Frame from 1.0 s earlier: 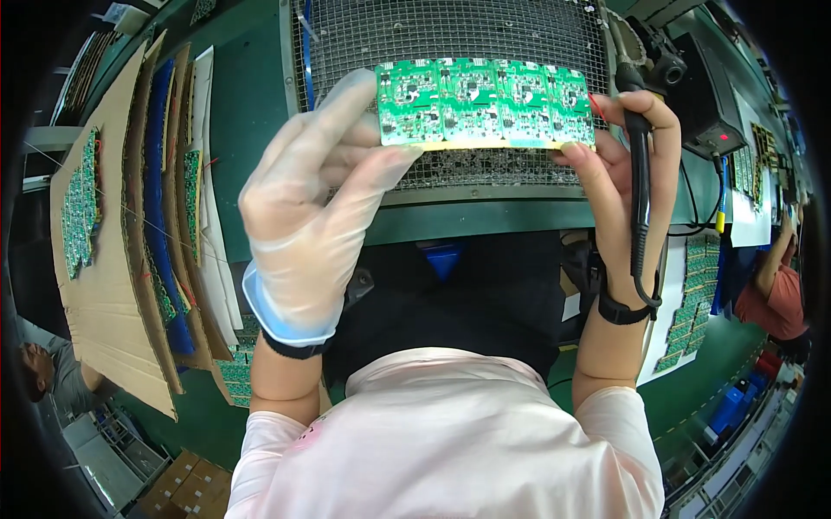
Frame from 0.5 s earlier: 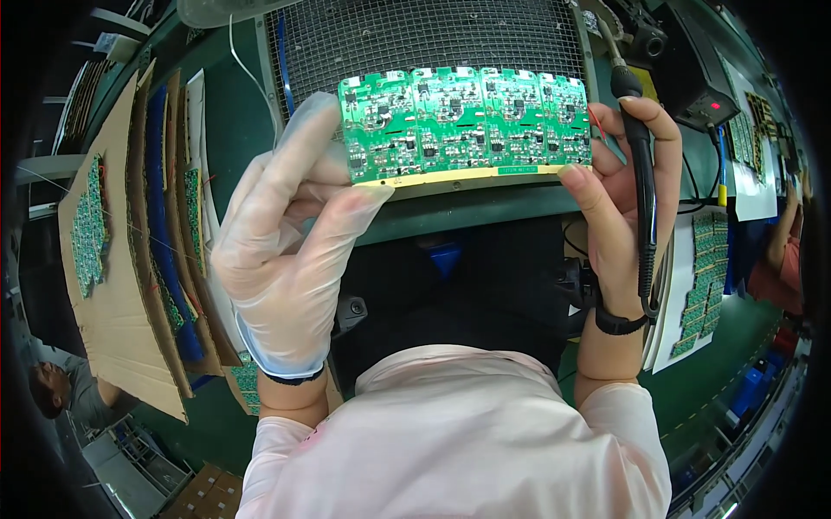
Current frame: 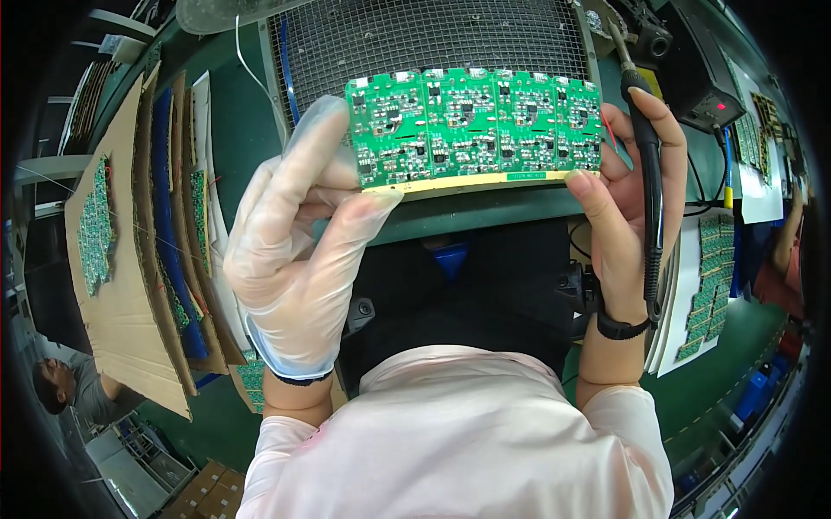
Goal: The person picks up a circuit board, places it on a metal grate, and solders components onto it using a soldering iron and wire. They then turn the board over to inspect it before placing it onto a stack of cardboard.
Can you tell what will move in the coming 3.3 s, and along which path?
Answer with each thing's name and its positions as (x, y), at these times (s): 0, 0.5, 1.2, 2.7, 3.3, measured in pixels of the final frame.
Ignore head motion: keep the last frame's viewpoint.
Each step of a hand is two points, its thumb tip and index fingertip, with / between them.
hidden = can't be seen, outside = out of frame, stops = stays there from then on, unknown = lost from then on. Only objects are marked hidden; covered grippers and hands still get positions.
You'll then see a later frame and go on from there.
green circuit board panel: (476, 130) (499, 133) outside outside hidden
black soldering iron: (643, 122) (627, 110) hidden (654, 154) (633, 136)
left hand: (382, 198)/(328, 109) (402, 186)/(360, 90) (156, 135)/(140, 88) outside unknown
right hand: (571, 173)/(632, 86) (599, 173)/(609, 73) unknown

